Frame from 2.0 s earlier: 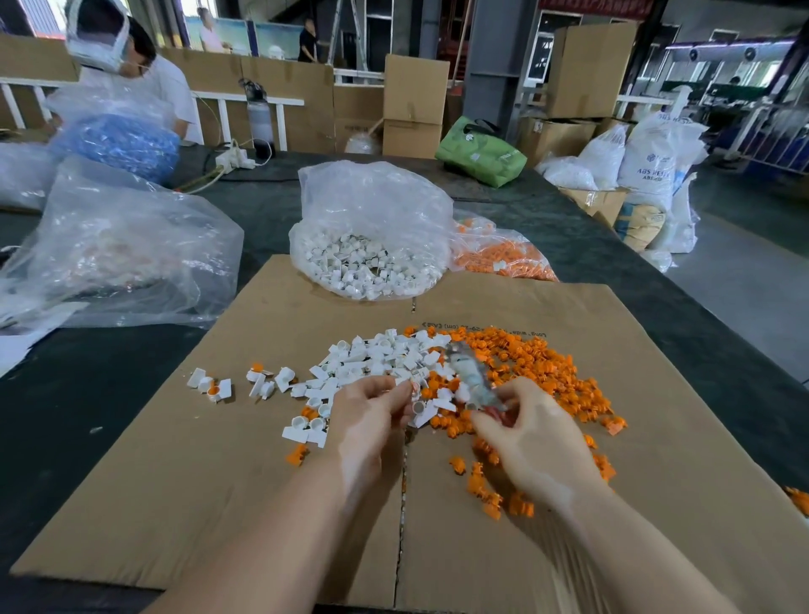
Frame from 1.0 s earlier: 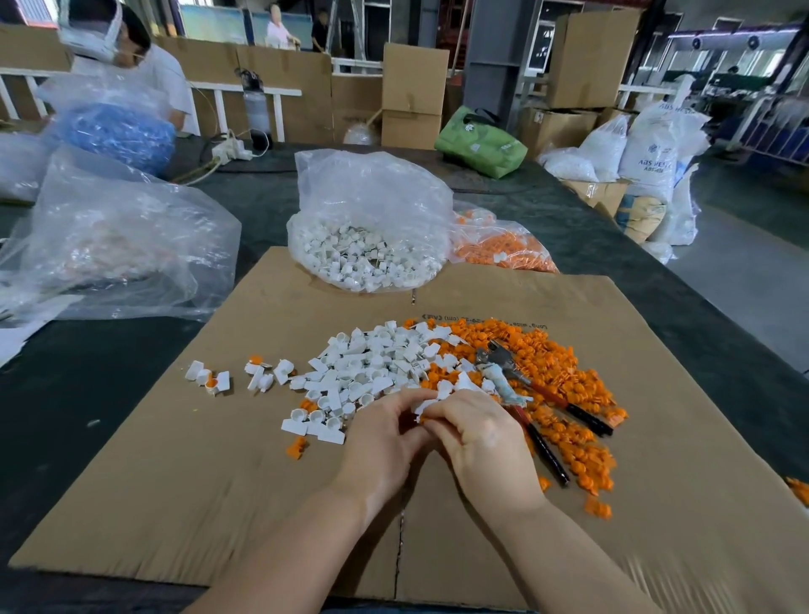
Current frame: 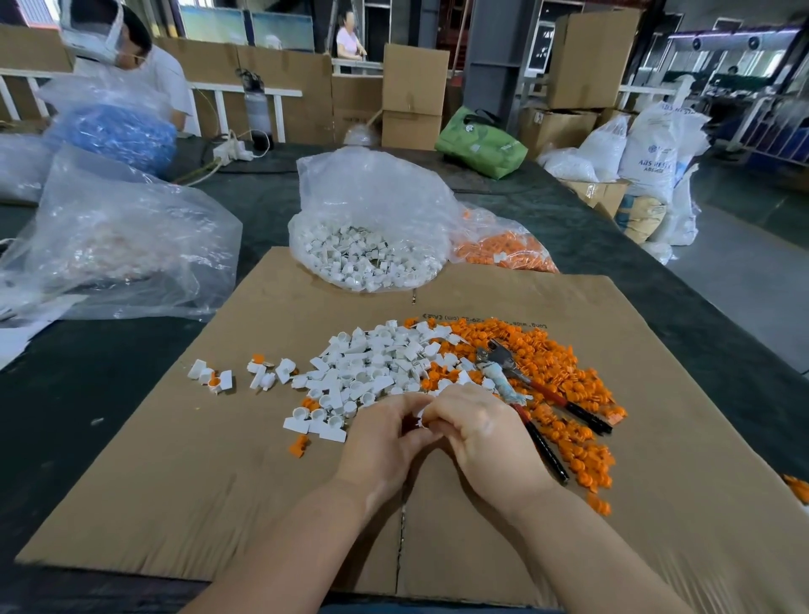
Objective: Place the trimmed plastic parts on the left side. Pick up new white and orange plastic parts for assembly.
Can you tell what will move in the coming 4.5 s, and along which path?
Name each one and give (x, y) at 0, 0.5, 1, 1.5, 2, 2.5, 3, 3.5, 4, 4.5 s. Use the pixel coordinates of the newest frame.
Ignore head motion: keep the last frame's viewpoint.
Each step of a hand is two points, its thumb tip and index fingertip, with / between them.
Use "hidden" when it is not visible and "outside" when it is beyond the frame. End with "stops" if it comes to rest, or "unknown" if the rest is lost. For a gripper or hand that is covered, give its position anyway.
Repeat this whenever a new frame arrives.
assembled white and orange plastic part: (420, 419) (265, 371) hidden hidden hidden hidden hidden hidden hidden hidden
small white plastic part: hidden hidden hidden hidden (360, 387) (417, 392) (427, 391) (428, 391) (432, 385) (426, 385)
left hand: (439, 422)/(448, 397) (271, 360)/(282, 358) (294, 387)/(294, 388) (305, 409)/(309, 407) (366, 386)/(368, 381) (420, 397)/(429, 375) (426, 395)/(426, 399) (425, 396)/(427, 396) (429, 385)/(431, 390) (430, 392)/(426, 393)
right hand: (442, 424)/(427, 425) (433, 408)/(420, 403) (412, 408)/(395, 402) (317, 442)/(297, 431) (395, 412)/(382, 403) (450, 391)/(443, 385) (448, 390)/(448, 392) (443, 398)/(450, 412) (440, 393)/(444, 404) (440, 404)/(438, 392)

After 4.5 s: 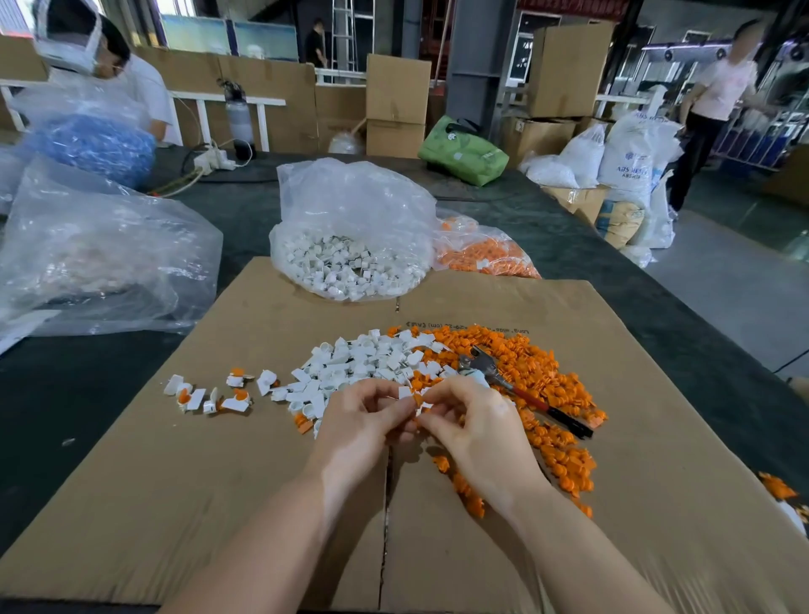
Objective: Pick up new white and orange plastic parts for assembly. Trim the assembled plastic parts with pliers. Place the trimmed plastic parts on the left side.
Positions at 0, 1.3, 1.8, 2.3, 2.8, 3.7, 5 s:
pliers with red and black handles: (509, 398) (508, 405) (496, 373) (435, 393) (429, 395) (441, 404) (494, 399)
small white plastic part: (408, 395) (407, 387) (397, 364) (377, 349) (376, 357) (384, 358) (410, 383)
small orange plastic part: (418, 403) (416, 394) (405, 368) (382, 352) hidden hidden hidden
left hand: (413, 401)/(408, 403) (413, 393)/(407, 387) (400, 371)/(397, 372) (380, 358)/(372, 355) (380, 367)/(375, 364) (388, 363)/(385, 367) (410, 389)/(431, 383)
right hand: (422, 413)/(420, 402) (491, 404)/(530, 397) (481, 373)/(497, 365) (433, 394)/(439, 425) (409, 389)/(434, 420) (419, 398)/(446, 430) (426, 405)/(414, 389)

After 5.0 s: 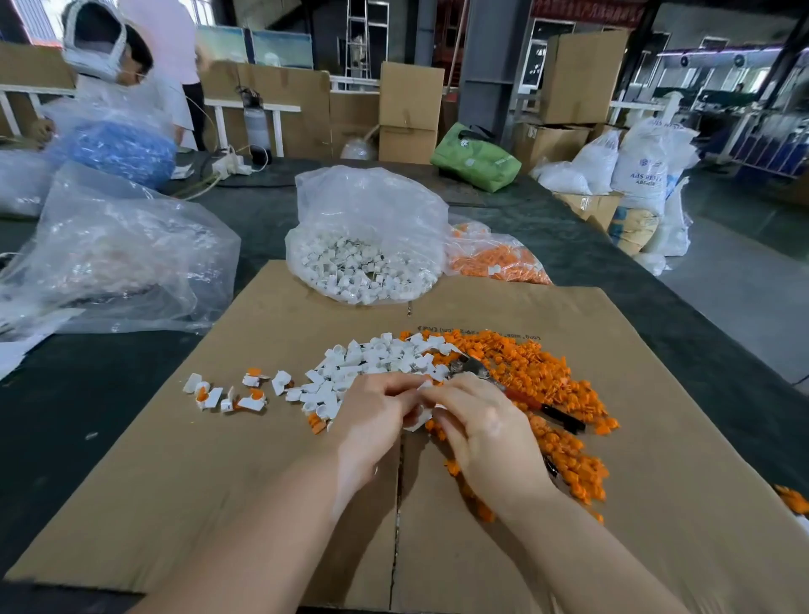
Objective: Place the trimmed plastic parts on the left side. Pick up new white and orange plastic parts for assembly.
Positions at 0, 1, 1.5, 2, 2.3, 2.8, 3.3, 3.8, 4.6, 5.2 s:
small white plastic part: (423, 386) (415, 402) (266, 379) stops
small orange plastic part: hidden hidden (271, 375) (257, 387) stops
small white plastic part: hidden hidden (363, 463) (363, 463) (375, 444) (398, 422) (403, 420) (404, 410) (412, 416) (415, 422)
small orange plastic part: hidden hidden hidden hidden hidden hidden hidden (441, 409) (425, 421) (421, 428)
left hand: (422, 392)/(443, 387) (428, 413)/(442, 388) (267, 380)/(276, 373) (367, 425)/(350, 425) (402, 446)/(388, 433) (418, 424)/(412, 410) (414, 419)/(417, 410) (409, 410)/(414, 394) (414, 422)/(412, 419) (417, 429)/(414, 429)
right hand: (438, 408)/(426, 393) (426, 408)/(424, 407) (438, 426)/(423, 418) (456, 415)/(437, 407) (418, 414)/(427, 402) (436, 428)/(442, 420) (450, 426)/(447, 426) (445, 410)/(455, 410) (434, 416)/(428, 407) (427, 433)/(430, 435)

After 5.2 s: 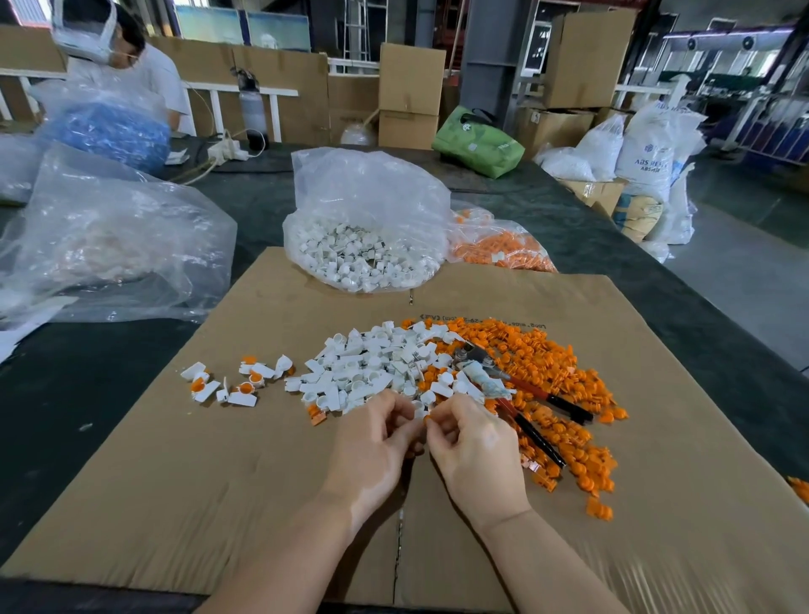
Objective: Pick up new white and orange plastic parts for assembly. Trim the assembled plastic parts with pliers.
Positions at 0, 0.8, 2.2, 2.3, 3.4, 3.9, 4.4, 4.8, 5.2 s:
pliers with red and black handles: (513, 395) (513, 395) (513, 395) (513, 395) (501, 370) (455, 371) (451, 381) (454, 391) (456, 396)
small white plastic part: (418, 413) (409, 405) (411, 402) (411, 402) (406, 377) (390, 333) (392, 340) (390, 356) (382, 364)
small orange plastic part: (425, 419) (419, 410) (419, 408) (419, 408) (416, 382) (396, 339) (391, 347) (387, 353) (383, 359)
left hand: (420, 420)/(418, 420) (408, 407)/(420, 393) (416, 406)/(416, 392) (414, 408)/(415, 393) (414, 379)/(405, 368) (391, 342)/(386, 338) (391, 347)/(386, 342) (393, 364)/(392, 357) (380, 370)/(384, 372)
right hand: (430, 423)/(434, 425) (423, 413)/(414, 389) (421, 417)/(427, 390) (427, 414)/(428, 391) (486, 372)/(509, 358) (445, 380)/(478, 403) (447, 404)/(450, 409) (445, 409)/(468, 410) (443, 423)/(450, 398)

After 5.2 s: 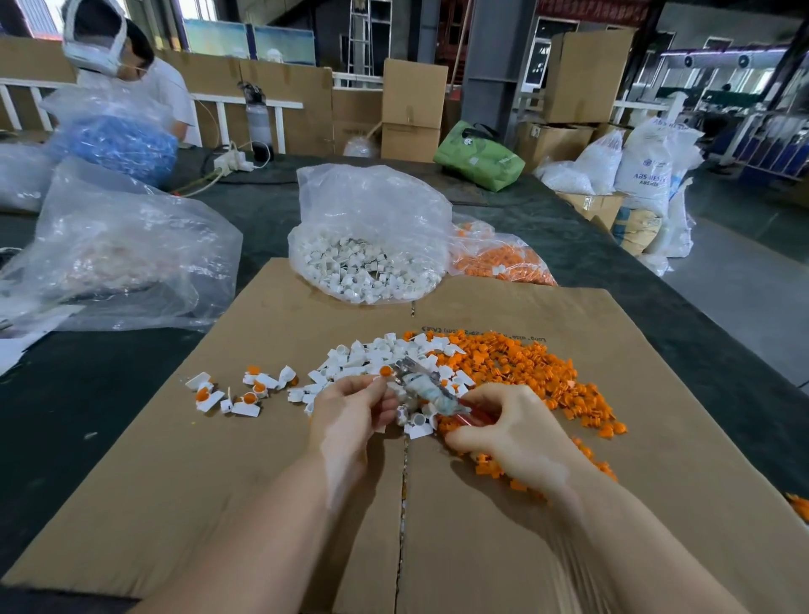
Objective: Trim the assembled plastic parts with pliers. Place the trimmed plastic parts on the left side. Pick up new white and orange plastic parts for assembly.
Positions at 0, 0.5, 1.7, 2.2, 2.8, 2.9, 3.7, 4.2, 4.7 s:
pliers with red and black handles: (458, 409) (507, 397) stops
small white plastic part: (384, 376) (400, 396) (417, 422) (414, 419) (348, 384) (298, 374) (287, 376) stops
small orange plastic part: (386, 371) (406, 399) (415, 430) (413, 426) (352, 378) (302, 367) (279, 391) stops
small white plastic part: hidden hidden hidden hidden hidden hidden hidden (393, 410) (420, 416)
left hand: (382, 381)/(386, 384) (391, 392)/(407, 386) (422, 433)/(429, 405) (422, 431)/(418, 410) (357, 387)/(368, 374) (305, 375)/(315, 363) (386, 421)/(368, 409) (398, 411)/(403, 401) (424, 425)/(421, 409)
right hand: (445, 436)/(451, 411) (478, 391)/(513, 371) (428, 436)/(421, 430) (436, 428)/(433, 426) (443, 429)/(436, 424) (445, 429)/(438, 424) (447, 444)/(453, 442) (436, 422)/(452, 427) (446, 425)/(440, 398)

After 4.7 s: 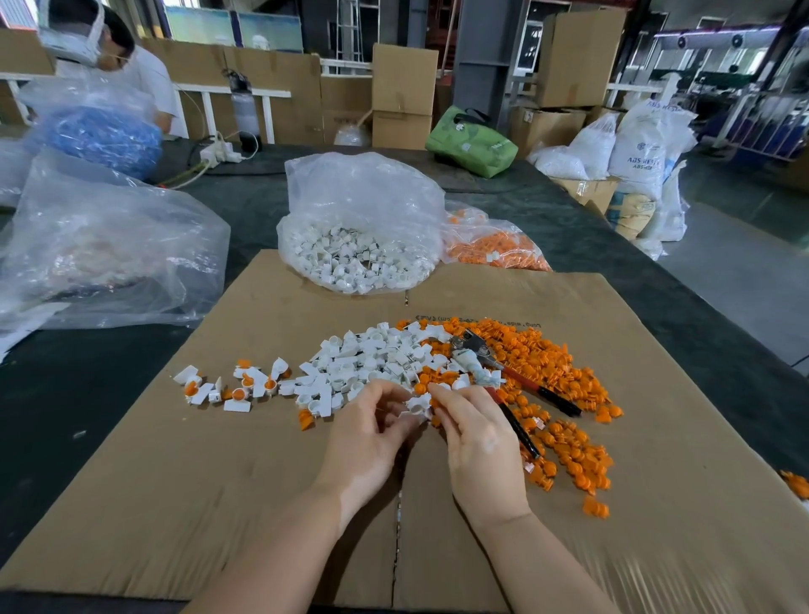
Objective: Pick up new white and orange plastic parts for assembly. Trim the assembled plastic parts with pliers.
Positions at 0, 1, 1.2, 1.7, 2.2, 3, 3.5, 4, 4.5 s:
pliers with red and black handles: (502, 385) (502, 385) (502, 385) (502, 385) (502, 385) (503, 385) (497, 368) (451, 386) (448, 390)
small white plastic part: (415, 405) (415, 416) (417, 418) (409, 408) (406, 409) (404, 401) (395, 378) (389, 350) (387, 350)
small orange plastic part: hidden (423, 423) (423, 425) (416, 415) (416, 414) (413, 405) (405, 380) (396, 353) (394, 351)
left hand: (419, 414)/(415, 398) (418, 421)/(419, 425) (418, 422)/(421, 424) (405, 416)/(416, 398) (407, 415)/(413, 399) (409, 404)/(404, 392) (403, 379)/(396, 371) (388, 357)/(384, 353) (387, 357)/(384, 354)
right hand: (441, 413)/(434, 386) (427, 428)/(440, 449) (426, 427)/(439, 447) (418, 427)/(417, 397) (420, 422)/(415, 401) (488, 396)/(518, 381) (482, 375)/(498, 377) (446, 418)/(443, 434) (452, 431)/(439, 429)

